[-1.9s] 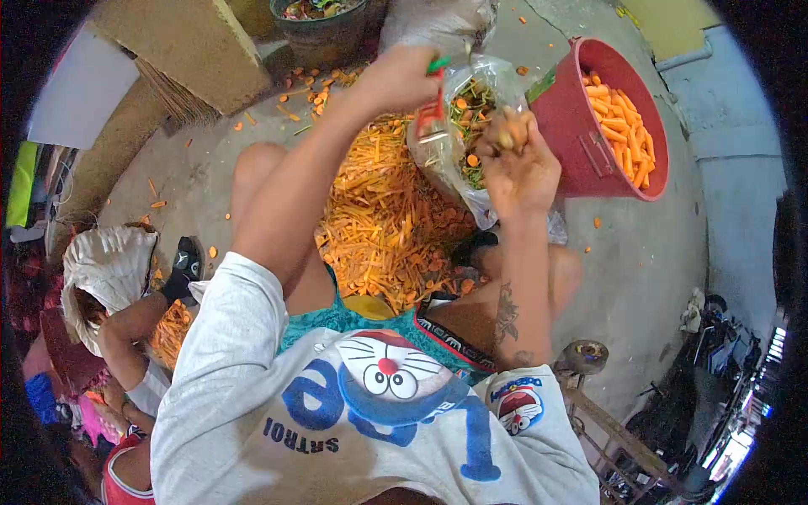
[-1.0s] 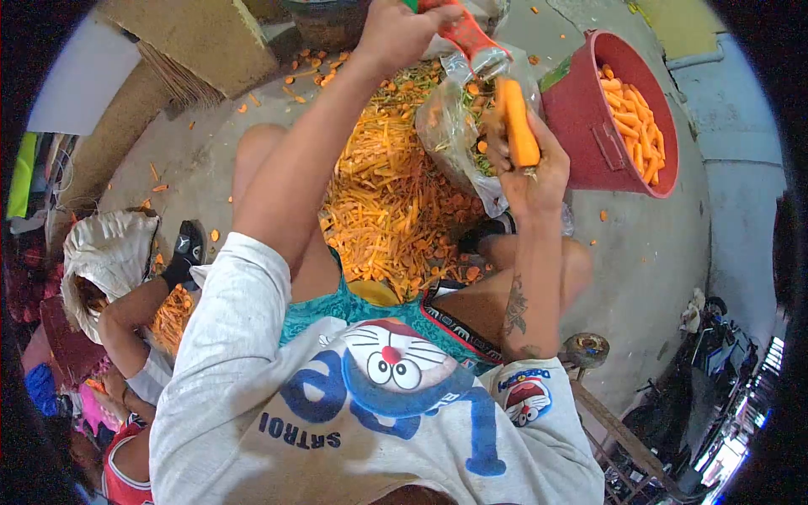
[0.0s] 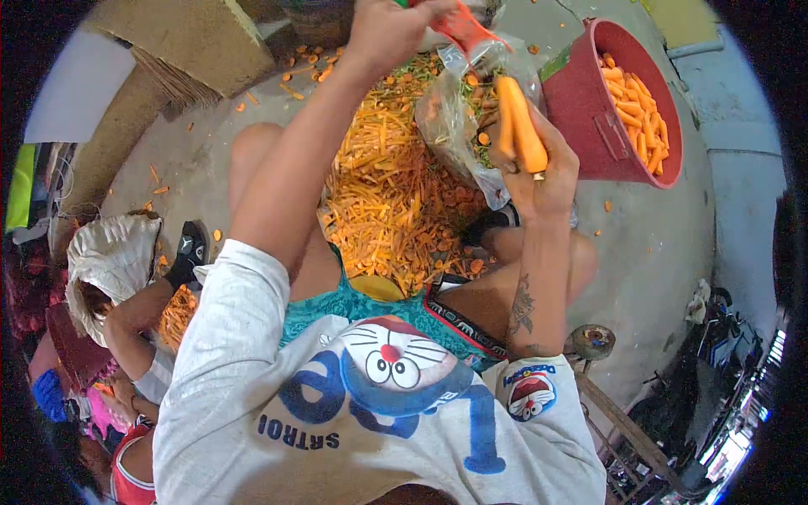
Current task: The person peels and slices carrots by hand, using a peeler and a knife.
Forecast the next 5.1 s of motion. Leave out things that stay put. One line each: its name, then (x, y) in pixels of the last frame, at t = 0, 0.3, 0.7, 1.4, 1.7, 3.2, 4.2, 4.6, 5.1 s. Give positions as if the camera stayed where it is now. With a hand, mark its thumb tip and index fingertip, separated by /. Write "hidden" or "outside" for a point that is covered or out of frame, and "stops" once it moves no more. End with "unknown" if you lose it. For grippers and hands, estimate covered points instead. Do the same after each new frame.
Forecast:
orange plastic peeler: (465, 28) (483, 48) (466, 30) (461, 23) (486, 52) (422, 111) (376, 64) (401, 27) (434, 44)
green-handled knife: (401, 3) (429, 13) (397, 3) outside (422, 15) (448, 48) (389, 4) outside (444, 26)
carrot: hidden hidden hidden hidden hidden hidden hidden (528, 60) (535, 99)
left hand: outside/(443, 3) (480, 24)/(469, 26) (456, 2)/(446, 2) (468, 16)/(458, 9) (481, 33)/(471, 28) (432, 66)/(418, 56) (375, 23)/(374, 11) (396, 4)/outside (432, 43)/(433, 20)
right hand: (544, 113)/(512, 93) (550, 117)/(518, 94) (543, 118)/(508, 92) (551, 117)/(519, 96) (550, 119)/(521, 105) (646, 102)/(624, 82) (475, 123)/(474, 125) (542, 50)/(523, 49) (563, 100)/(541, 88)

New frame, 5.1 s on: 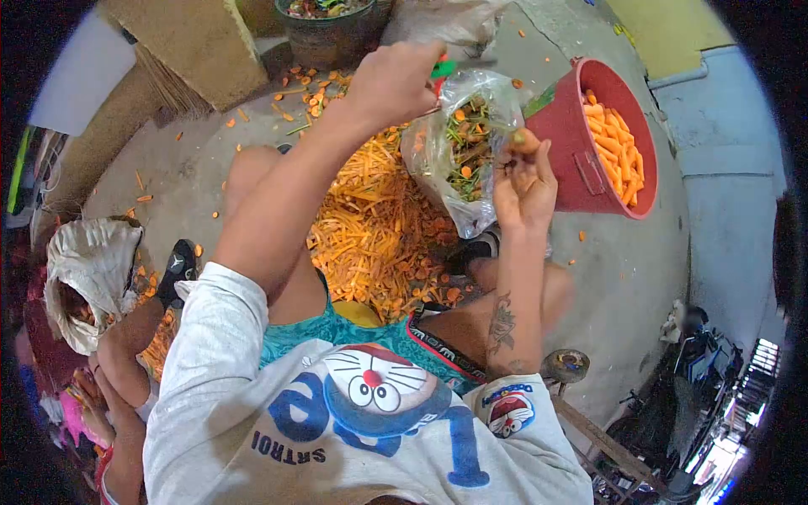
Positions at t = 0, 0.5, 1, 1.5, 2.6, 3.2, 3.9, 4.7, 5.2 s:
orange plastic peeler: (436, 86) (466, 121) (466, 67) (495, 113) (502, 151) (461, 64) (469, 77) (451, 64) (367, 27)
green-handled knife: (447, 68) (467, 83) (462, 77) (457, 69) (466, 101) (439, 73) (407, 42) hidden hidden
carrot: (523, 141) (524, 160) (513, 159) (520, 173) (521, 196) (519, 168) (517, 173) (394, 161) (394, 161)
left hand: (434, 84)/(437, 62) (472, 101)/(461, 87) (462, 37)/(453, 41) (501, 107)/(490, 90) (509, 127)/(500, 101) (461, 46)/(449, 42) (460, 43)/(450, 42) (441, 34)/(430, 39) outside/(341, 2)
right hand: (549, 144)/(529, 131) (551, 159)/(530, 144) (534, 162)/(508, 141) (536, 156)/(508, 134) (534, 168)/(508, 144) (540, 173)/(502, 148) (532, 169)/(500, 145) (566, 166)/(545, 141) (387, 162)/(386, 164)

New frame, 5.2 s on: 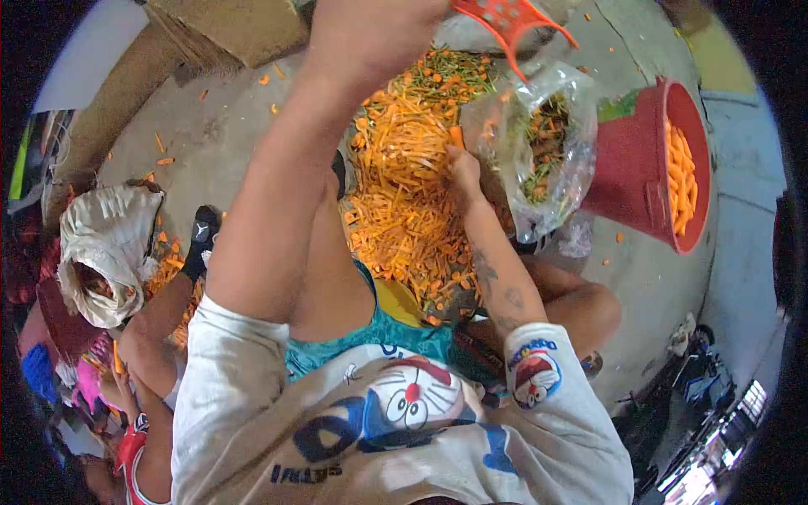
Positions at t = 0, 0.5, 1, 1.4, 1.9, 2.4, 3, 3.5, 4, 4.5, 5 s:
orange plastic peeler: (509, 19) outside (518, 12) (611, 123) (614, 131) (586, 96) (499, 15) (518, 37) (595, 100) (619, 89) (564, 149)
green-handled knife: hidden outside outside (566, 47) (579, 51) (514, 11) outside outside outside hidden hidden
carrot: (456, 138) (471, 128) (489, 118) (582, 147) (566, 111) (456, 147) (456, 147) (452, 163) (576, 152) (609, 197) (618, 200)
left hand: outside outside outside (626, 99)/(604, 87) (632, 103)/(619, 90) (581, 46)/(564, 45) outside outside (588, 68)/(571, 64) (611, 44)/(597, 45) (560, 87)/(551, 69)
right hand: (449, 147)/(447, 147) (440, 133)/(445, 133) (512, 128)/(493, 120) (629, 182)/(606, 160) (664, 219)/(638, 179) (557, 169)/(539, 164) (494, 218)/(484, 221) (471, 164)/(456, 159) (603, 153)/(580, 137) (642, 222)/(620, 191) (644, 229)/(620, 191)

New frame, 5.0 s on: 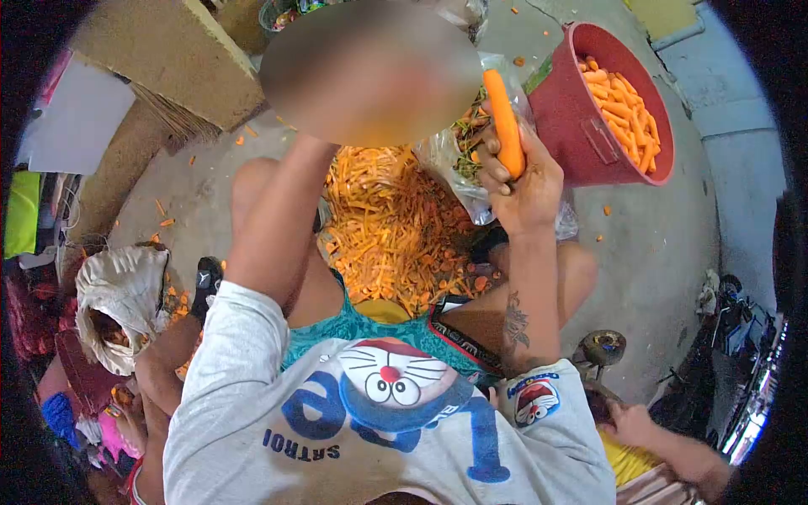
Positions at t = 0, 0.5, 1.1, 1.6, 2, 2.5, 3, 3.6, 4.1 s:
orange plastic peeler: (422, 98) (416, 155) (440, 167) (422, 170) (378, 148) (376, 144) (372, 138) (379, 133) (413, 120)
green-handled knife: hidden hidden (470, 114) (455, 108) (405, 95) (403, 89) (390, 86) (388, 89) (423, 84)
carrot: (505, 122) (515, 136) (491, 110) (490, 125) (636, 79) hidden hidden hidden hidden
left hand: (414, 58)/(403, 49) (422, 110)/(417, 97) (440, 127)/(443, 108) (429, 125)/(421, 109) (385, 113)/(376, 110) (383, 103)/(379, 94) (379, 98)/(374, 90) (385, 102)/(381, 91) (412, 93)/(408, 80)
right hand: (528, 128)/(489, 108) (549, 116)/(522, 96) (493, 114)/(485, 114) (490, 127)/(483, 133) (652, 92)/(628, 70) (398, 182)/(419, 164) (481, 145)/(489, 142) (470, 126)/(482, 127) (477, 112)/(489, 116)

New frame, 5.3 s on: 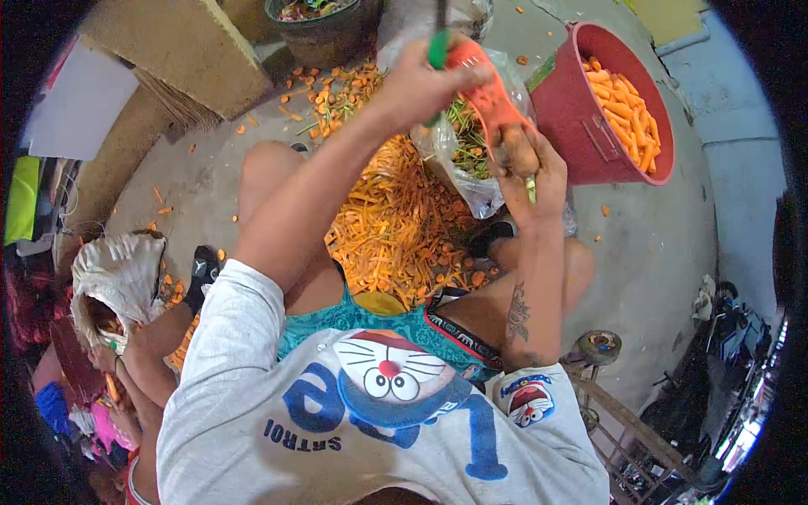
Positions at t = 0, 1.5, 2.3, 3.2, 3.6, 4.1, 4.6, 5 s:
orange plastic peeler: (490, 98) (508, 120) (455, 49) (509, 135) (450, 135) (434, 145) (423, 162) (394, 143)
green-handled knife: (439, 43) (454, 61) (389, 23) (459, 81) (460, 87) (452, 89) (467, 113) (426, 87)
carrot: (519, 151) (530, 169) (517, 150) (529, 177) (525, 156) (552, 144) (528, 155) hidden
left hand: (485, 67)/(476, 63) (504, 84)/(496, 74) (453, 34)/(444, 27) (515, 114)/(505, 101) (460, 100)/(452, 87) (446, 104)/(439, 91) (445, 129)/(442, 118) (404, 105)/(397, 97)
right hand: (532, 122)/(502, 109) (541, 132)/(513, 117) (537, 139)/(503, 118) (538, 132)/(510, 115) (520, 139)/(511, 140) (577, 136)/(559, 126) (522, 143)/(507, 145) (644, 111)/(619, 92)

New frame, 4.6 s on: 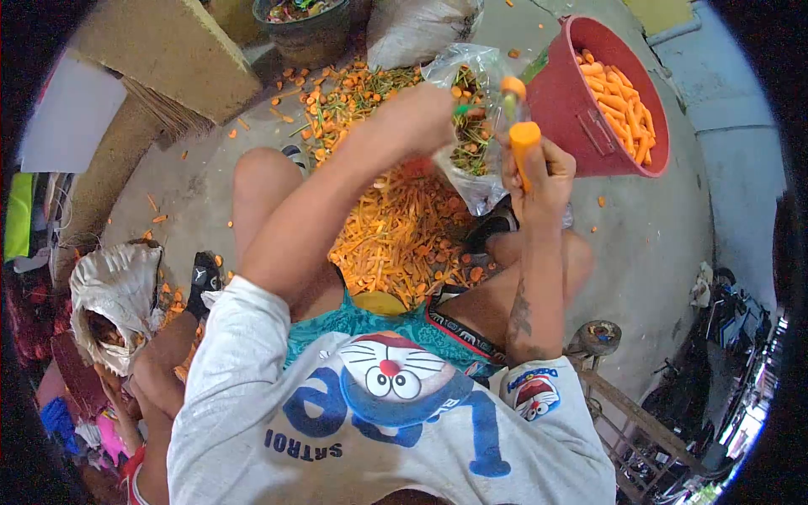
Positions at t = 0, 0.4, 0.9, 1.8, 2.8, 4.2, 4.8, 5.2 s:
orange plastic peeler: (419, 162) (390, 143) (363, 125) (396, 113) (491, 117) (475, 94) (434, 37) (424, 37)
green-handled knife: (462, 110) (420, 85) (384, 67) (410, 67) (445, 58) (409, 58) (353, 11) (348, 14)
carrot: hidden hidden hidden (490, 116) (512, 152) (510, 124) (495, 143) (492, 149)
left hand: (441, 127)/(437, 116) (399, 104)/(391, 96) (363, 87)/(355, 83) (397, 79)/(390, 68) (488, 84)/(477, 71) (464, 67)/(452, 58) (418, 3)/(410, 10) (410, 15)/(402, 13)
right hand: (520, 140)/(505, 142) (639, 103)/(614, 85) (473, 113)/(472, 117) (501, 81)/(483, 79) (530, 116)/(504, 105) (525, 116)/(497, 98) (521, 138)/(484, 121) (516, 145)/(479, 127)

